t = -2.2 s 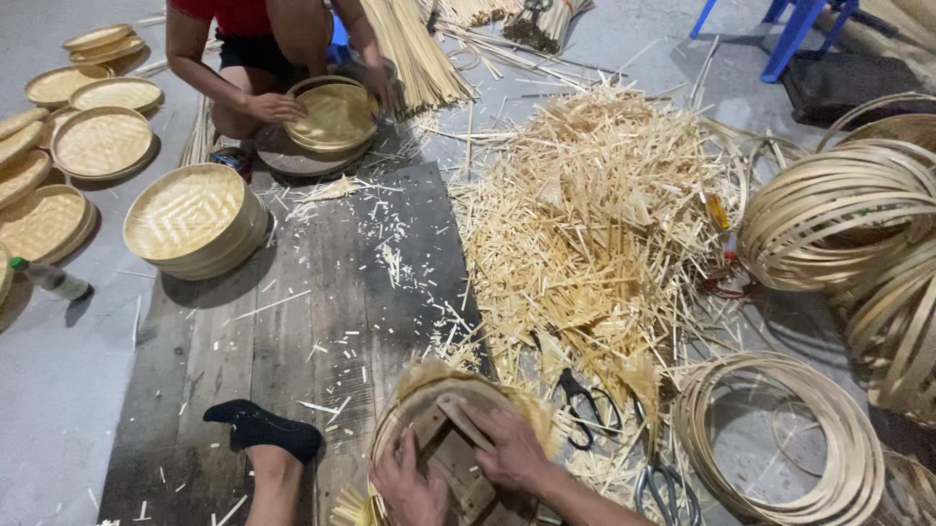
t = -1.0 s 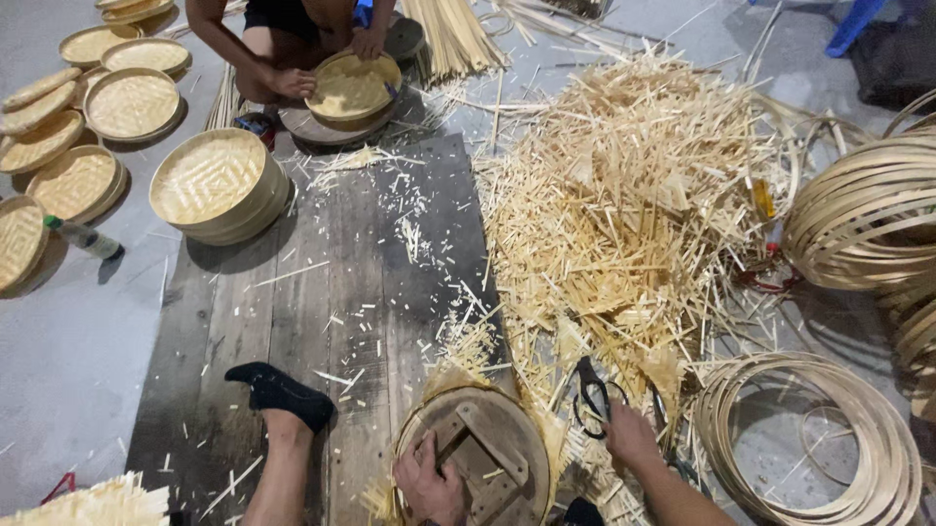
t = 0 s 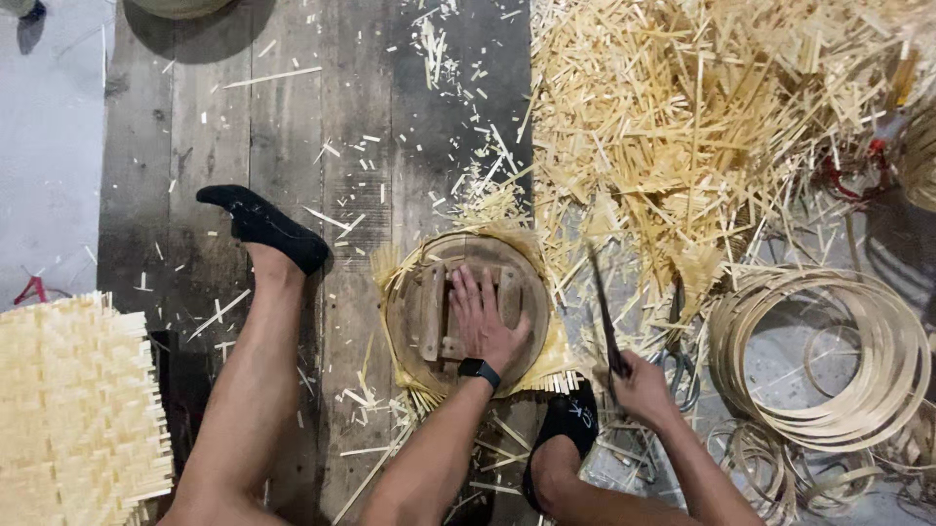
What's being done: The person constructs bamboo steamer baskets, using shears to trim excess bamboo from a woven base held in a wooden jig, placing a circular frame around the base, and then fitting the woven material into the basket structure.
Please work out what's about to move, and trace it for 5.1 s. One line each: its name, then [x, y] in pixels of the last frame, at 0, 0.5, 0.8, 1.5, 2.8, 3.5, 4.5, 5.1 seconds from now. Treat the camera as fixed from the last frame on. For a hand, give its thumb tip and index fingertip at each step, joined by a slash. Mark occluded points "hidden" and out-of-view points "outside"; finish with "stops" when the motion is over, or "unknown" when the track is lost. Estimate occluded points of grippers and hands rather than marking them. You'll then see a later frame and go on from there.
large black shears: [610, 333] [568, 306] [569, 292] [573, 283] [532, 270] [574, 281] [573, 282] [555, 282]
left hand: [523, 312]/[487, 266] [522, 314]/[492, 265] [521, 319]/[490, 268] [509, 346]/[506, 284] [513, 333]/[469, 292] [484, 382]/[486, 320] [504, 359]/[485, 286] [486, 382]/[502, 306]
right hand: [591, 380]/[609, 378] [582, 344]/[603, 333] [573, 322]/[602, 305] [589, 299]/[601, 302] [547, 294]/[576, 291] [590, 308]/[608, 295] [592, 306]/[602, 299] [571, 305]/[595, 295]

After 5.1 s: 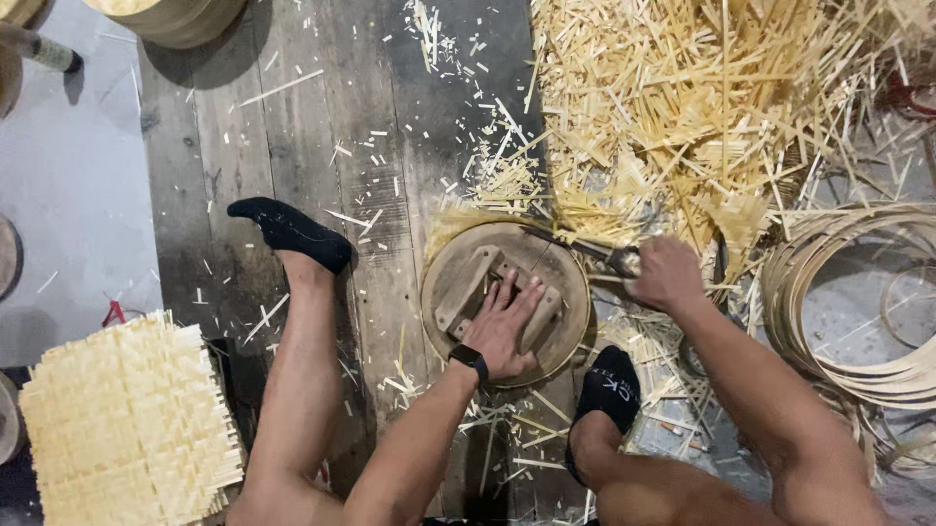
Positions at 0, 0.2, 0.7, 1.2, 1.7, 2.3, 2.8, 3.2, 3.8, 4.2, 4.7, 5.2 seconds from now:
large black shears: [600, 253] [592, 247] [572, 238] [593, 246] [594, 249] [594, 252] [709, 323] [693, 210] [667, 225] stops
round wooden jig: [506, 302] [507, 303] [509, 301] [514, 304] [515, 308] [510, 311] [513, 318] [510, 322] [518, 328] [517, 326] [515, 317] [513, 308]
round woven bamboo tray: [506, 301] [507, 302] [509, 302] [514, 304] [515, 308] [511, 310] [517, 317] [517, 321] [522, 327] [521, 325] [515, 319] [511, 310]
thin bamboo strip offcut: hidden hidden hidden [545, 256] [545, 256] [545, 256] [545, 256] [545, 256] [659, 288] [659, 291] [835, 254] hidden
left hand: [530, 361]/[540, 285] [519, 357]/[542, 288] [572, 317]/[514, 272] [561, 348]/[528, 281] [539, 369]/[538, 297] [512, 381]/[536, 309] [528, 347]/[531, 318] [524, 353]/[531, 327] [569, 234]/[538, 257] [574, 259]/[558, 251] [467, 255]/[463, 255] [431, 330]/[430, 330]
right hand: [622, 275]/[649, 263] [621, 262]/[638, 260] [624, 262]/[634, 254] [613, 259]/[635, 246] [617, 270]/[637, 247] [621, 258]/[638, 257] [709, 350]/[734, 361] [708, 218]/[729, 235] [596, 326]/[597, 323] [592, 324]/[599, 327] [727, 266]/[708, 244] [586, 332]/[589, 328]

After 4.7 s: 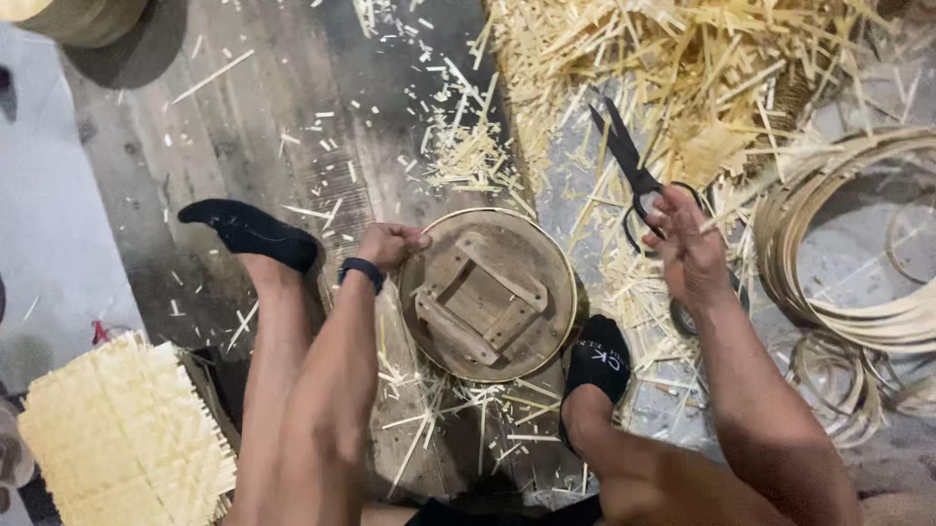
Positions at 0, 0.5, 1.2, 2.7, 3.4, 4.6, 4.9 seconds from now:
round wooden jig: [487, 294] [481, 286] [480, 256] [568, 318] [475, 263] [430, 266] [430, 266]
round woven bamboo tray: [487, 295] [495, 283] [495, 251] [437, 216] outside stops
square woven bamboo mat: [126, 435] [126, 435] [126, 435] [126, 435] [127, 486] [261, 260] [421, 262]
left hand: [429, 238]/[425, 238] [406, 319]/[405, 318] [467, 334]/[460, 336] [413, 300]/[418, 292] [240, 432]/[158, 456] [359, 398]/[360, 367] [419, 296]/[361, 277]
right hand: [685, 213]/[666, 191] [558, 298]/[562, 293] [566, 280]/[570, 281] [618, 290]/[586, 285] [583, 244]/[546, 235] [575, 256]/[542, 275] [577, 238]/[556, 232]

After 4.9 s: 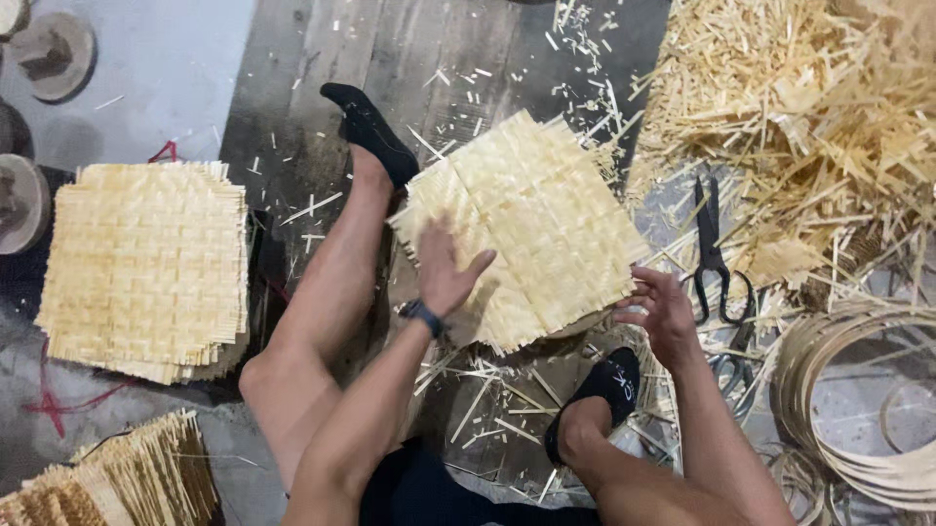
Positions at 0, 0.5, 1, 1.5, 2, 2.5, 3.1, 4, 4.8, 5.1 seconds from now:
square woven bamboo mat: [519, 231] [573, 258] [560, 243] [595, 253] [590, 241] [559, 241] [546, 239] [578, 222] stops
thin bamboo hoop: hidden hidden hidden hidden hidden hidden hidden [747, 262] [642, 303] [658, 279]
left hand: [496, 259]/[450, 216] [516, 285]/[489, 218] [478, 249]/[456, 240] [546, 325]/[552, 314] [508, 297]/[503, 290] [469, 242]/[453, 229] [542, 318]/[545, 253] [570, 160]/[603, 181] [494, 204]/[492, 235] [478, 205]/[484, 235]
right hand: [666, 282]/[638, 270] [604, 366]/[611, 398] [547, 291]/[558, 248] [550, 291]/[559, 252] [543, 291]/[552, 248] [541, 287]/[550, 245] [774, 337]/[821, 337] [818, 440]/[821, 418] [898, 244]/[866, 303] outside/[914, 316]

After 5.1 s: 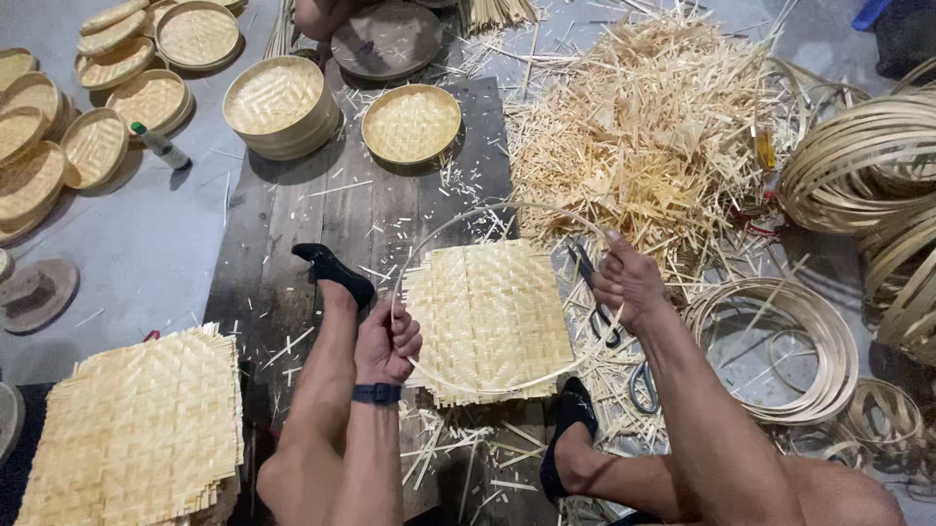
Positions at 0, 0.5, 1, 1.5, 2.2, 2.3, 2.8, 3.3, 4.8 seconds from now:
thin bamboo hoop: [507, 298] [496, 278] [479, 289] [470, 302] [474, 327] [473, 324] [470, 318] [472, 328] [482, 341]
left hand: [390, 297]/[398, 314] [382, 304]/[396, 328] [368, 305]/[382, 323] [374, 307]/[387, 311] [407, 335]/[399, 332] [407, 334]/[399, 331] [404, 330]/[397, 328] [407, 340]/[401, 337] [473, 267]/[464, 285]
right hand: [611, 229]/[622, 267] [617, 246]/[603, 280] [582, 253]/[552, 263] [550, 270]/[548, 273] [534, 311]/[540, 303] [532, 308]/[539, 303] [528, 303]/[535, 299] [532, 309]/[539, 307] [485, 266]/[487, 270]

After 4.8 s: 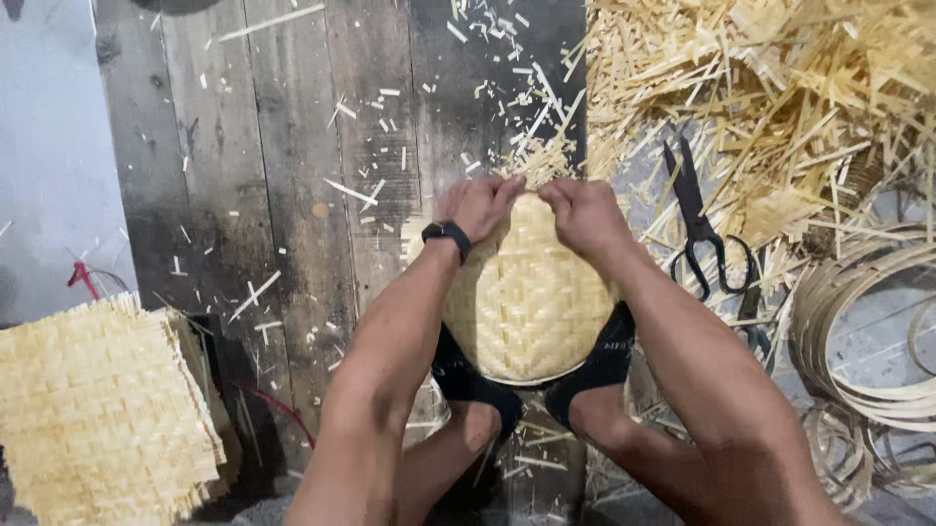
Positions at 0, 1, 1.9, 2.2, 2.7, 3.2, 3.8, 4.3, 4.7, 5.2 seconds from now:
large black shears: [698, 226] [698, 226] [698, 226] [698, 226] [698, 226] [698, 226] [698, 226] [672, 304] [606, 282] [585, 244]
round wooden jig: hidden hidden hidden hidden hidden hidden [511, 310] [502, 300] [492, 296] [494, 292]
square woven bamboo mat: [526, 288] [519, 294] [517, 280] [518, 280] [511, 263] [493, 305] [512, 314] [503, 302] [494, 300] [497, 294]
thin bamboo hoop: [528, 289] [524, 296] [521, 281] [521, 281] [511, 267] [493, 311] [511, 310] [502, 300] [492, 296] [494, 292]
left hand: [520, 178]/[504, 198] [454, 176]/[449, 160] [416, 235]/[433, 265] [419, 234]/[428, 259] [403, 295]/[393, 286] [386, 288]/[411, 277] [409, 282]/[390, 273] [546, 273]/[462, 253] [556, 294]/[497, 248] [549, 304]/[500, 249]
right hand: [542, 189]/[543, 190] [471, 169]/[465, 165] [425, 218]/[485, 217] [462, 218]/[481, 197] [715, 339]/[724, 318] [598, 267]/[574, 274] [634, 292]/[638, 279] [648, 330]/[667, 315] [610, 303]/[643, 287] [608, 269]/[631, 255]

